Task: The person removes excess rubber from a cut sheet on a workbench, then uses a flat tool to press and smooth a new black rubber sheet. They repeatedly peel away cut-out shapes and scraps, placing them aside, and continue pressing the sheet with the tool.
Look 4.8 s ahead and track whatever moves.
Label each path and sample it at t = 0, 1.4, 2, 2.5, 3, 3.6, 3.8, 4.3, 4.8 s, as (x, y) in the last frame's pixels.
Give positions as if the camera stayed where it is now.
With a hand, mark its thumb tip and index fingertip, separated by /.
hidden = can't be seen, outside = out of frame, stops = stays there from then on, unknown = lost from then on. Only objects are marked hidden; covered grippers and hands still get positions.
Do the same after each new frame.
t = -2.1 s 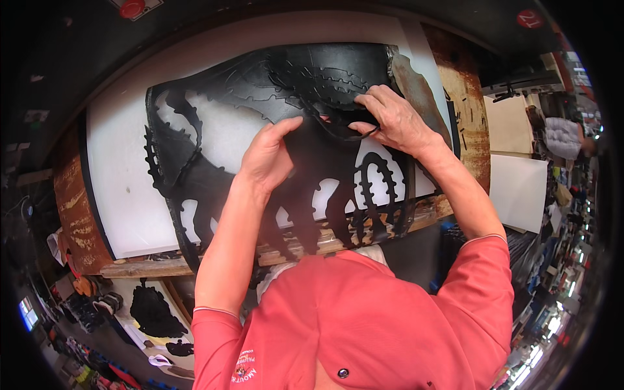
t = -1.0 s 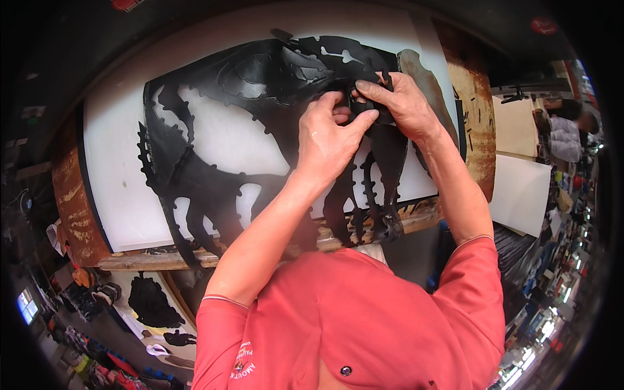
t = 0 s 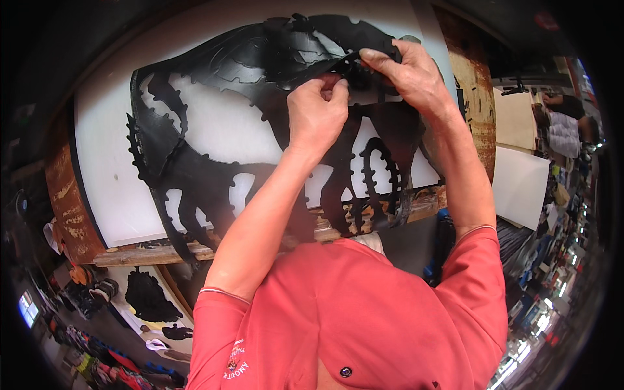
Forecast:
black rubber sheet with cut-out holes: (278, 127) (292, 142) (265, 129) (265, 128) (273, 122) (293, 128) (284, 125) (277, 123) (277, 123)
bunch of notched black rubber cut-outs: (341, 44) (421, 32) (314, 67) (329, 43) (407, 7) (448, 4) outside outside (287, 18)
left hand: (344, 82)/(342, 81) (282, 96)/(277, 119) (325, 107)/(328, 99) (309, 118)/(302, 120) (297, 126)/(294, 126) (279, 120)/(280, 124) (290, 130)/(281, 141) (256, 45)/(260, 37) (163, 46)/(187, 68)
right hand: (364, 56)/(365, 64) (412, 10)/(410, 20) (330, 106)/(343, 87) (364, 53)/(376, 57) (441, 5)/(442, 6) (483, 14)/(483, 14) (477, 16)/(474, 14) (399, 7)/(403, 14) (322, 18)/(334, 26)

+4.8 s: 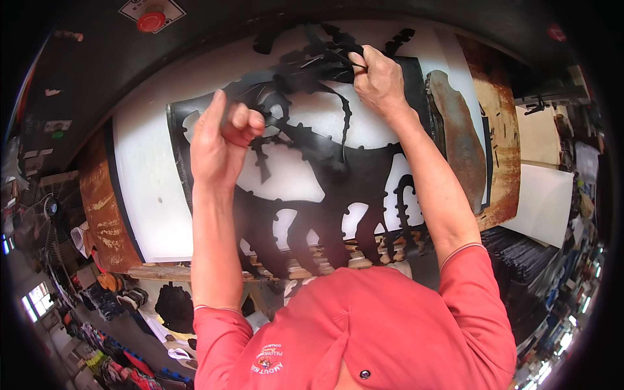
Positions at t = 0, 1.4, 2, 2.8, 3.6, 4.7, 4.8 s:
black rubber sheet with cut-out holes: (317, 166) (304, 179) (319, 162) (260, 284) stops
bunch of notched black rubber cut-outs: (322, 57) (391, 114) (551, 101) (450, 114) (344, 135) (211, 298) (203, 306)
left hand: (212, 91)/(237, 114) (346, 70)/(334, 64) (330, 68)/(318, 67) (377, 174)/(351, 89) (330, 197)/(331, 152) (247, 284)/(223, 261) (236, 291)/(213, 269)
right hand: (355, 56)/(366, 64) (418, 150)/(404, 138) unknown

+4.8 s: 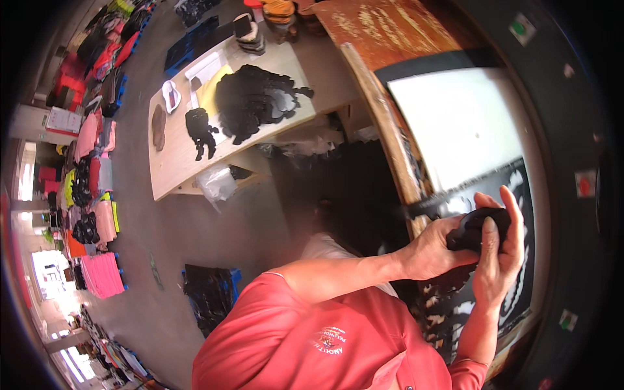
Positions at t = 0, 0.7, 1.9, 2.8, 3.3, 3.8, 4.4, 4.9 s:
black rubber sheet with cut-out holes: (463, 288) (463, 288) (463, 288) (446, 238) (442, 241) (414, 251) (376, 319) (263, 345)
bunch of notched black rubber cut-outs: (476, 230) (185, 143) (212, 132) hidden hidden hidden hidden hidden
sole-shaped metal cutting die: (525, 343) (525, 343) (525, 343) (496, 354) (499, 368) stops
left hand: (478, 257)/(487, 231) (185, 134)/(188, 135) (371, 107)/(379, 103) (404, 143)/(391, 145) (450, 131)/(445, 133) (492, 176)/(484, 181) (459, 352)/(455, 346) outside
right hand: (490, 223)/(501, 190) (492, 186)/(501, 178) (462, 179)/(476, 173) (472, 350)/(488, 357) (453, 319)/(467, 325) (397, 351)/(395, 348) (286, 362)/(284, 353) (189, 361)/(192, 358)

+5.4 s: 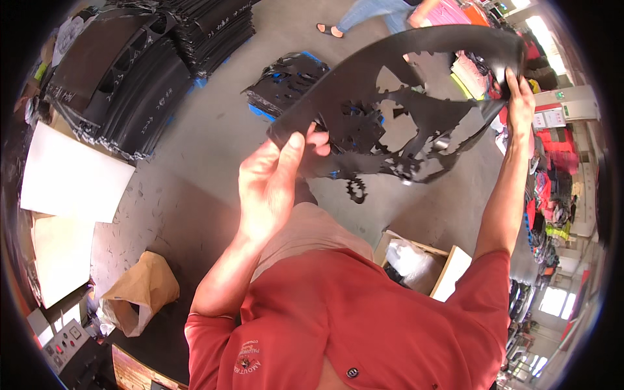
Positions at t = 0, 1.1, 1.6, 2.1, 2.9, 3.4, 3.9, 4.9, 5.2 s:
black rubber sheet with cut-out holes: (409, 107) (353, 140) stops
uncut black rubber sheet: (195, 8) (195, 8) (195, 8) (195, 8) (199, 1) outside (159, 28) (125, 149) (169, 172)
left hand: (297, 136)/(313, 126) (230, 142)/(235, 150) (118, 72)/(122, 74) (107, 80)/(95, 84) (104, 79)/(92, 84) (106, 74)/(94, 81) (125, 50)/(134, 48) (154, 193)/(152, 190) (217, 233)/(215, 229)
right hand: (505, 71)/(500, 68) (331, 136)/(332, 141) (216, 46)/(216, 48) outside outside outside outside (42, 101)/(44, 98) (64, 180)/(68, 172)

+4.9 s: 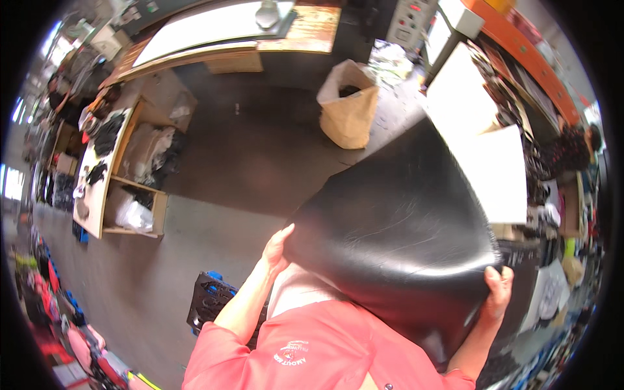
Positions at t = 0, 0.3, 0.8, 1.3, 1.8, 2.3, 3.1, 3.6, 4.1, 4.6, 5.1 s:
uncut black rubber sheet: (400, 239) (319, 226) (187, 39) (206, 71) (201, 52) (225, 42) (226, 40) (222, 41) (227, 40) (231, 41) (225, 42)
sole-shaped metal cutting die: (267, 14) (267, 14) (267, 14) (267, 14) (267, 14) (267, 14) (267, 14) (267, 14) (275, 11) (267, 11) (244, 11)
left hand: (293, 225)/(302, 225) (229, 212)/(235, 212) (76, 79)/(87, 67) (162, 70)/(163, 74) (151, 57)/(153, 55) (188, 18)/(188, 20) (190, 23)/(189, 19) (184, 30)/(183, 24) stops
right hand: (490, 270)/(489, 275) (415, 196)/(417, 205) outside (266, 41)/(266, 49) (242, 61)/(243, 66) (258, 10)/(269, 15) (260, 14)/(267, 17) (258, 16)/(264, 18) (269, 25)/(286, 11) (258, 25)/(278, 12) (233, 26)/(248, 14)

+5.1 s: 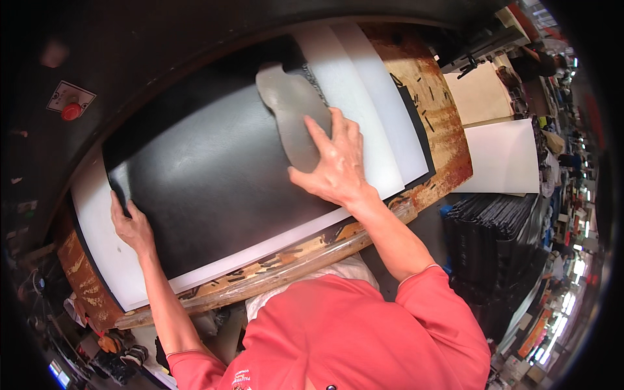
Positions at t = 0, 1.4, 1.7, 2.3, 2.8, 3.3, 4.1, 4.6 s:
uncut black rubber sheet: (224, 161) (254, 153) (244, 149) (248, 168) stops
sole-shaped metal cutting die: (297, 119) (212, 185) (168, 185) (163, 191) (169, 208) (174, 230) hidden hidden
sliding wooden press tray with white cutting board: (253, 175) (253, 175) (253, 175) (253, 175) (178, 234) (205, 236) (231, 227) (222, 232)
left hand: (127, 201)/(112, 189) (172, 220)/(157, 201) (164, 227)/(152, 204) (158, 237)/(152, 212) (224, 278)/(217, 276) (212, 267)/(211, 271) (191, 247)/(192, 254) (180, 240)/(187, 250)
right hand: (298, 169)/(310, 120) (241, 235)/(227, 174) (193, 230)/(177, 182) (187, 230)/(172, 183) (195, 235)/(178, 199) (198, 239)/(185, 207) (332, 185)/(337, 190) (329, 185)/(333, 185)

